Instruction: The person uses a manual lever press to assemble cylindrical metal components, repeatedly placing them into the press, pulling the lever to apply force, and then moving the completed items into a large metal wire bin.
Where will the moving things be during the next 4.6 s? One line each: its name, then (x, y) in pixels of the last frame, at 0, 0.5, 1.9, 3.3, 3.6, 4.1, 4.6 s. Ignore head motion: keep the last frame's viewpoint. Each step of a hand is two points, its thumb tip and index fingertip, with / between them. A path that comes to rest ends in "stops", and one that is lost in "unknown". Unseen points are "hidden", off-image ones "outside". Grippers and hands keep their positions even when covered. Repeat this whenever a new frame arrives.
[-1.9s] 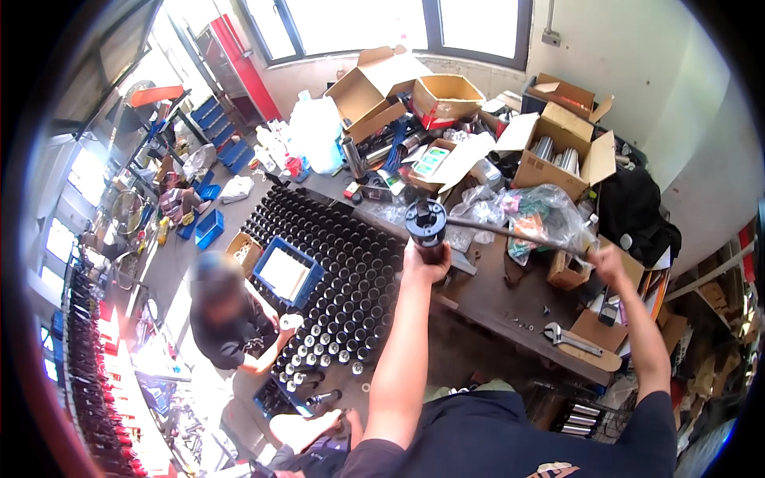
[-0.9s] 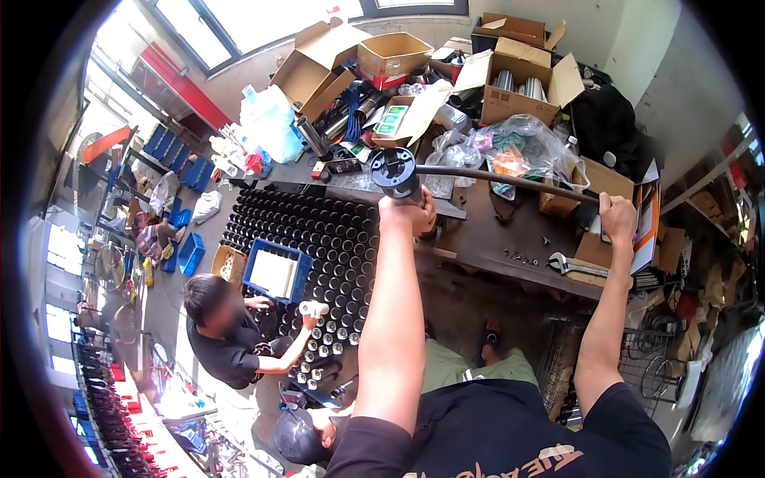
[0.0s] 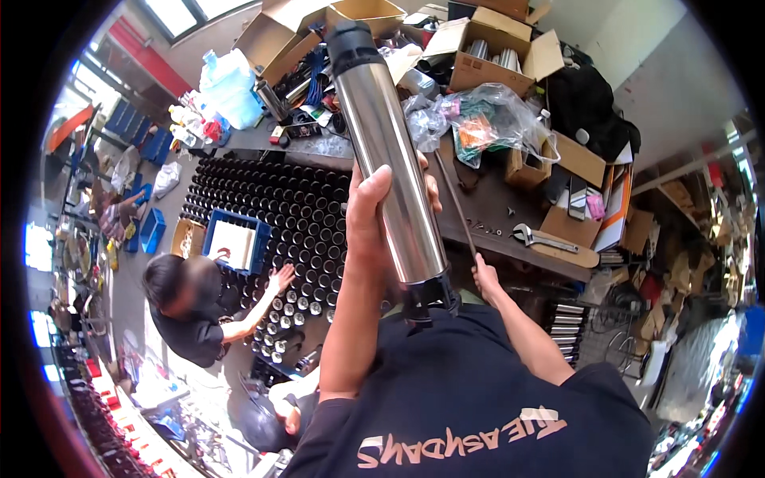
steel cylinder with black end caps: (388, 173) (392, 150) (359, 167) (350, 188) (436, 201) (563, 386) (562, 401)
left hand: (383, 173)/(407, 154) (378, 181)/(433, 165) (360, 165)/(370, 169) (346, 168)/(394, 169) (396, 187)/(446, 197) (533, 354)/(533, 342) (477, 359)/(467, 355)
right hand: (477, 255)/(473, 273) (480, 265)/(474, 272) (483, 297)/(488, 299) (476, 309)/(479, 312) (464, 298)/(465, 297) (522, 364)/(510, 370) (533, 396)/(529, 404)

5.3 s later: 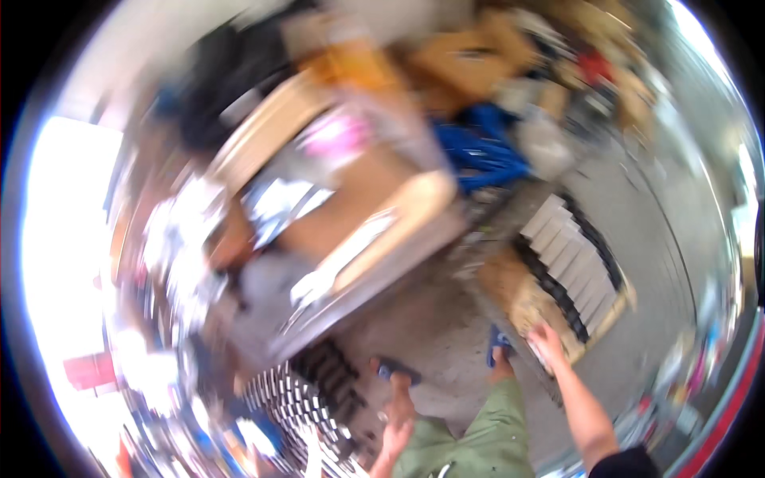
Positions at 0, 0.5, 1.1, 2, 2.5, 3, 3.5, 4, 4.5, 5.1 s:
steel cylinder with black end caps: hidden hidden (339, 465) (189, 389) (178, 387) (173, 381) (179, 345) (173, 423) stops
long dark metal rod: hidden hidden (283, 309) (266, 358) (224, 376) (167, 416) (189, 468) (177, 338) (161, 361) (183, 394)
left hand: (410, 424)/(408, 423) (346, 398)/(341, 407) outside (146, 407)/(146, 401) (157, 414)/(150, 409) (155, 412)/(146, 410) (130, 380)/(137, 355) (164, 472)/(167, 471) (165, 452)/(165, 455) (143, 419)/(150, 423)
right hand: (531, 333)/(531, 328) (329, 367)/(334, 351) (344, 346)/(356, 351) (353, 414)/(383, 415) (301, 435)/(326, 435) outside/(202, 469) outside (109, 276)/(112, 269) (112, 334)/(116, 311) (151, 418)/(159, 399)

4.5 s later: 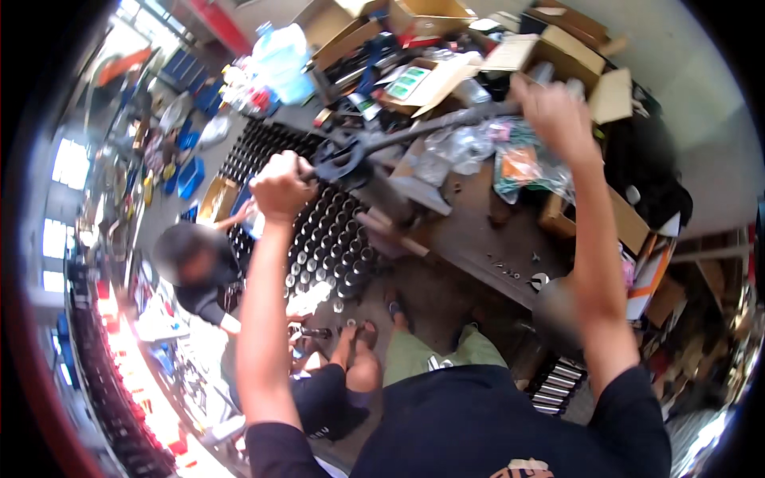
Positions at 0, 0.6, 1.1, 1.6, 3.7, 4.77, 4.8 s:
steel cylinder with black end caps: (371, 188) (371, 188) (371, 188) (371, 188) (371, 188) (415, 269) (417, 272)
long dark metal rod: (424, 129) (483, 144) (351, 205) (340, 182) (450, 159) (509, 246) (502, 247)
left hand: (300, 162)/(294, 163) (325, 108)/(324, 121) (406, 84)/(402, 81) (302, 291)/(310, 288) (338, 192)/(335, 178) (383, 258)/(423, 280) (388, 255)/(433, 277)
right hand: (506, 99)/(524, 102) (513, 237)/(534, 246) (304, 305)/(304, 309) (398, 192)/(416, 176) (500, 168)/(500, 166) (494, 304)/(493, 315) (491, 301)/(490, 311)

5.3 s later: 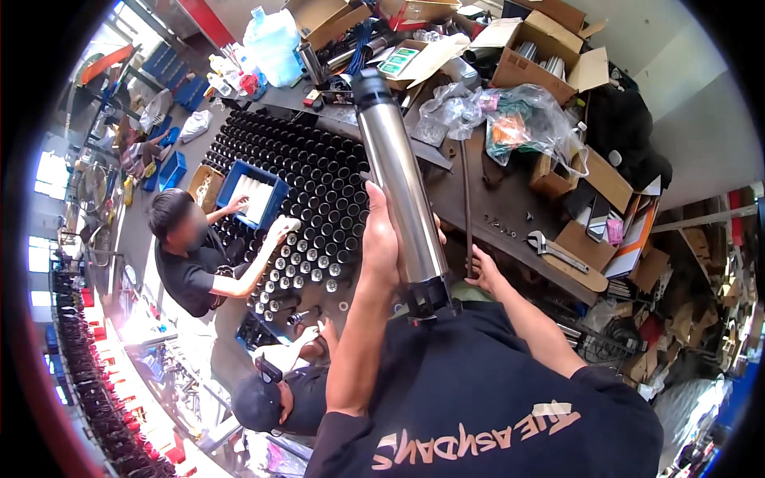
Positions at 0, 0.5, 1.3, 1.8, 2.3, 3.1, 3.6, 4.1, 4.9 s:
steel cylinder with black end caps: (400, 191) (418, 175) (417, 193) (394, 190) (394, 208) (405, 206) (432, 219) (445, 243) (453, 238)
left hand: (363, 187)/(421, 201) (377, 180)/(449, 191) (378, 188)/(444, 182) (362, 186)/(414, 180) (363, 193)/(419, 185) (375, 188)/(430, 191) (408, 208)/(464, 210) (413, 218)/(466, 224) (419, 213)/(469, 215)
right hand: (473, 246)/(468, 252) (511, 281)/(514, 282) (507, 292)/(510, 294) (500, 292)/(504, 293) (502, 301)/(506, 301) (478, 261)/(479, 261) (504, 322)/(505, 325) (491, 285)/(492, 289) (481, 270)/(482, 272)

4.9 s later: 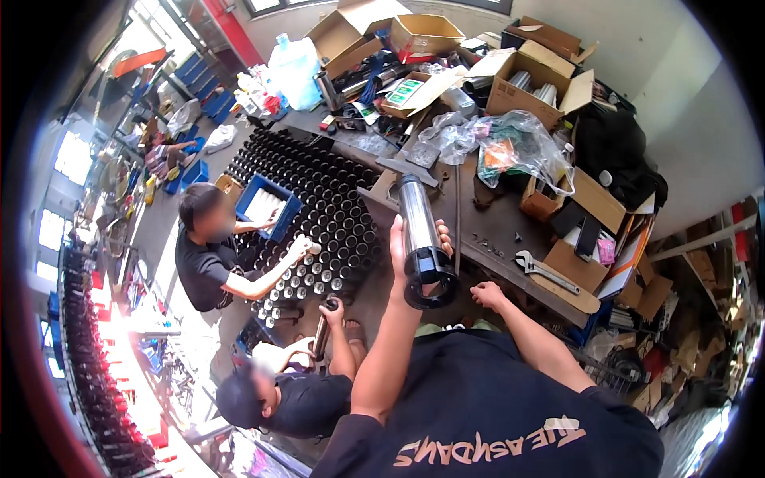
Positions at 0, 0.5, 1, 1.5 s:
steel cylinder with black end caps: (421, 237) (402, 224) (391, 185) (398, 152)
long dark metal rod: (458, 221) (456, 220) (469, 203) (476, 133)
left hand: (396, 216)/(440, 220) (386, 206)/(421, 213) (374, 170)/(388, 166) (385, 143)/(398, 141)
right hand: (470, 288)/(472, 291) (454, 262)/(458, 266) (506, 284)/(513, 298) (548, 154)/(563, 157)

